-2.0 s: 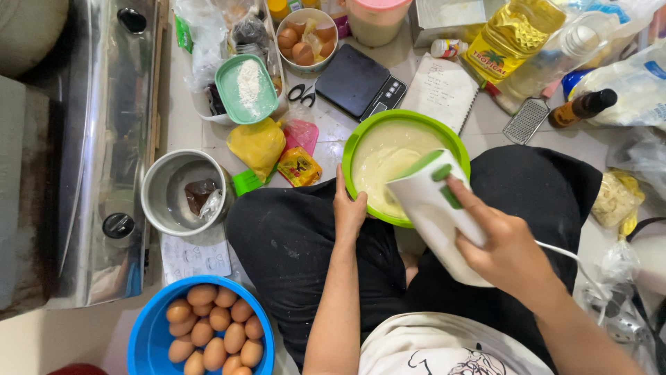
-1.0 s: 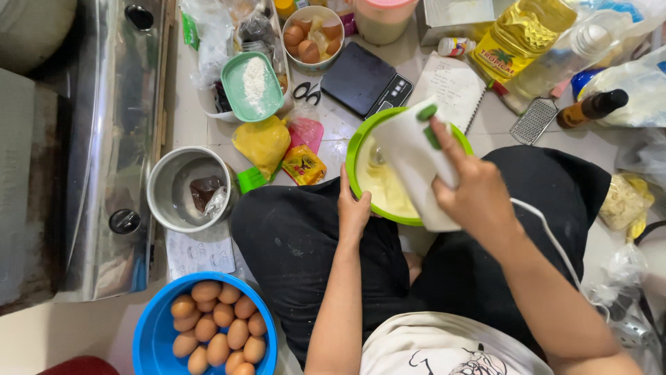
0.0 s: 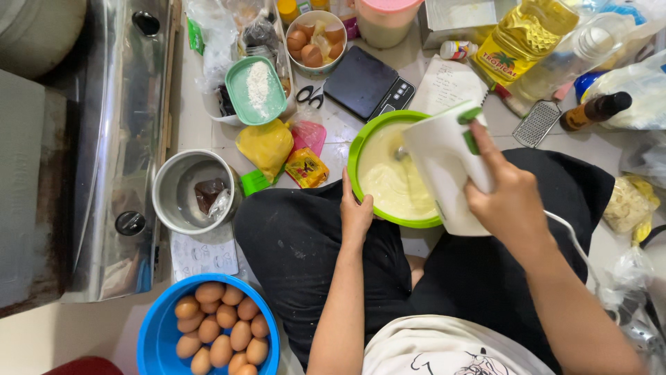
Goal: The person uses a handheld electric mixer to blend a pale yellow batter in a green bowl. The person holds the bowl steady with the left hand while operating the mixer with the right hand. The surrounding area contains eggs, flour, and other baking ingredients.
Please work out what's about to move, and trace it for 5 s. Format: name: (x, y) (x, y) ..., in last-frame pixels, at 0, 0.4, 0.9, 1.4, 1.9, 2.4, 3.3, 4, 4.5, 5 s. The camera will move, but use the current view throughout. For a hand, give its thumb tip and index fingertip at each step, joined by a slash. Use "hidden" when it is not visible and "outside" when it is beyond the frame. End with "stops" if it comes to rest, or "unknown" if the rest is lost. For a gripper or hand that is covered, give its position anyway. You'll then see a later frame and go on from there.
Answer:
white and green electric hand mixer: (453, 169) (448, 221) (468, 179) (430, 201) (478, 204) (433, 177) (432, 172) (422, 193) (425, 151) (450, 178)
right hand: (474, 186)/(474, 122) (473, 248)/(464, 192) (490, 197)/(495, 136) (452, 220)/(444, 168) (499, 225)/(506, 159) (454, 196)/(450, 136) (454, 187)/(452, 130) (444, 213)/(432, 157) (449, 164)/(436, 100) (479, 196)/(462, 132)

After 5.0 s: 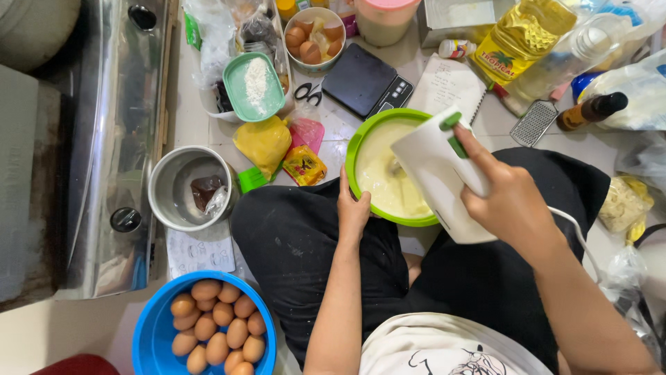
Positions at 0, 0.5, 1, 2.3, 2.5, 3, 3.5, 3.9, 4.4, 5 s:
white and green electric hand mixer: (445, 174) (461, 206) (453, 195) (467, 215) (442, 187) (436, 174) (458, 195) (425, 159) (468, 207) (431, 169)
right hand: (474, 192)/(458, 128) (493, 230)/(481, 170) (483, 219)/(472, 158) (495, 240)/(489, 179) (470, 207)/(457, 149) (461, 191)/(448, 130) (487, 216)/(477, 153) (455, 178)/(438, 112) (498, 231)/(489, 168) (455, 188)/(443, 127)

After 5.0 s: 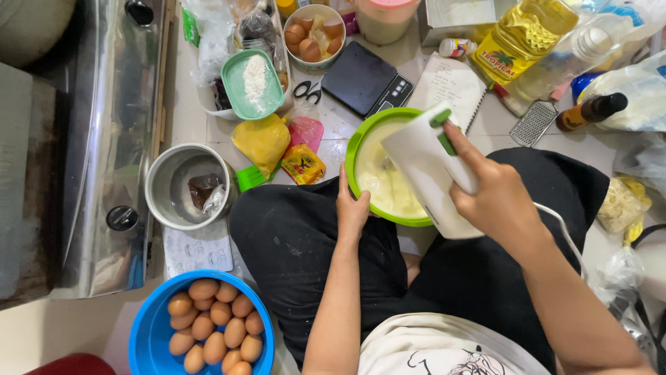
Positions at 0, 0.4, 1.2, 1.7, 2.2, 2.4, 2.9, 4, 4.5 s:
white and green electric hand mixer: (433, 169) (468, 207) (463, 205) (425, 161) (467, 207) (464, 200) (436, 168) (432, 159) (453, 193)
right hand: (457, 188)/(447, 126) (497, 227)/(491, 165) (494, 230)/(485, 164) (452, 180)/(439, 116) (499, 232)/(493, 168) (490, 224)/(484, 160) (461, 188)/(452, 126) (462, 178)/(446, 111) (484, 217)/(474, 152)

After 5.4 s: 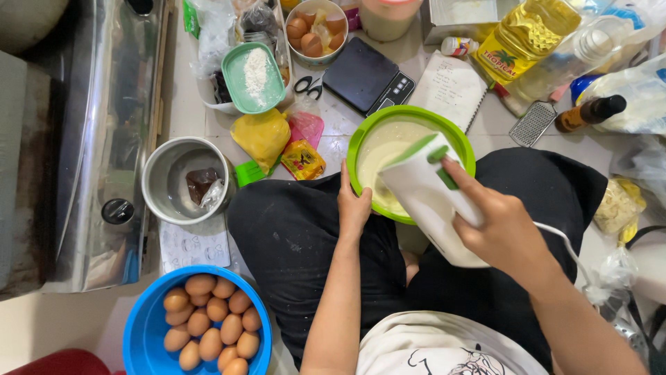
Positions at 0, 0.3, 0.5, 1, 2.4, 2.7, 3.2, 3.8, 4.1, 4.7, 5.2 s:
white and green electric hand mixer: (432, 196) (447, 156) (471, 189) (418, 150) (439, 156) (417, 142) (446, 192) (420, 148) (463, 191) (406, 138) (414, 144)
green mixing bowl of batter: (410, 164) (408, 165) (408, 164) (407, 165) (397, 160) stops
left hand: (364, 192)/(344, 159) (363, 191)/(342, 160) (362, 191)/(341, 159) (364, 192)/(341, 161) (350, 190)/(340, 166) (348, 187)/(339, 167) (347, 186)/(335, 159) (351, 189)/(335, 157) stops
right hand: (463, 220)/(446, 163) (471, 173)/(469, 110) (498, 212)/(497, 148) (446, 165)/(434, 100) (461, 174)/(456, 109) (441, 159)/(430, 89) (478, 214)/(462, 151) (447, 164)/(436, 97) (492, 211)/(489, 143) (432, 152)/(419, 85) (436, 158)/(427, 90)

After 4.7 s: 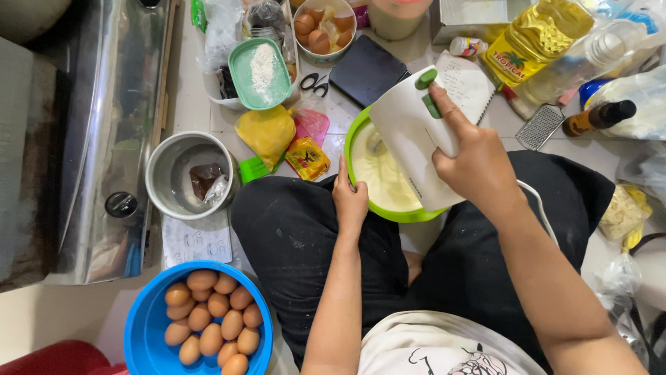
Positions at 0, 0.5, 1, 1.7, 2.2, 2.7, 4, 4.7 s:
white and green electric hand mixer: (416, 138) (423, 144) (467, 206) (420, 143) (450, 175) (446, 173) (423, 150) (457, 192)
right hand: (442, 153)/(431, 85) (446, 158)/(439, 89) (498, 230)/(494, 163) (444, 158)/(435, 90) (473, 195)/(470, 127) (474, 191)/(466, 125) (447, 165)/(439, 98) (486, 212)/(481, 146)

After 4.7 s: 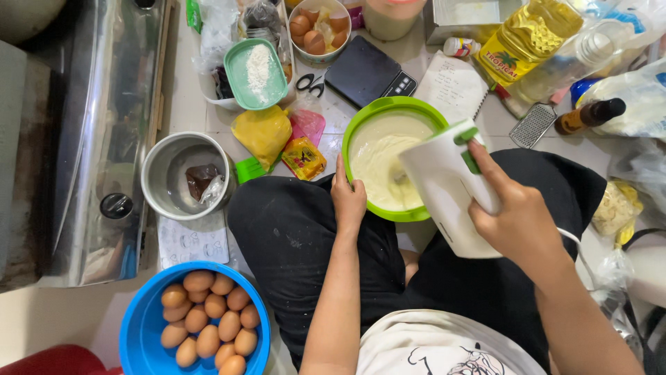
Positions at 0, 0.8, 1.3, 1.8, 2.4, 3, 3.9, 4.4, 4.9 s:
white and green electric hand mixer: (452, 187) (456, 184) (413, 150) (437, 203) (403, 141) (453, 195) (420, 148) (462, 192) (412, 142)
right hand: (481, 208)/(475, 142) (486, 204)/(481, 136) (441, 170)/(428, 107) (464, 229)/(453, 168) (427, 156)/(411, 87) (486, 220)/(476, 159) (446, 164)/(435, 97) (493, 214)/(486, 148) (441, 159)/(425, 90)

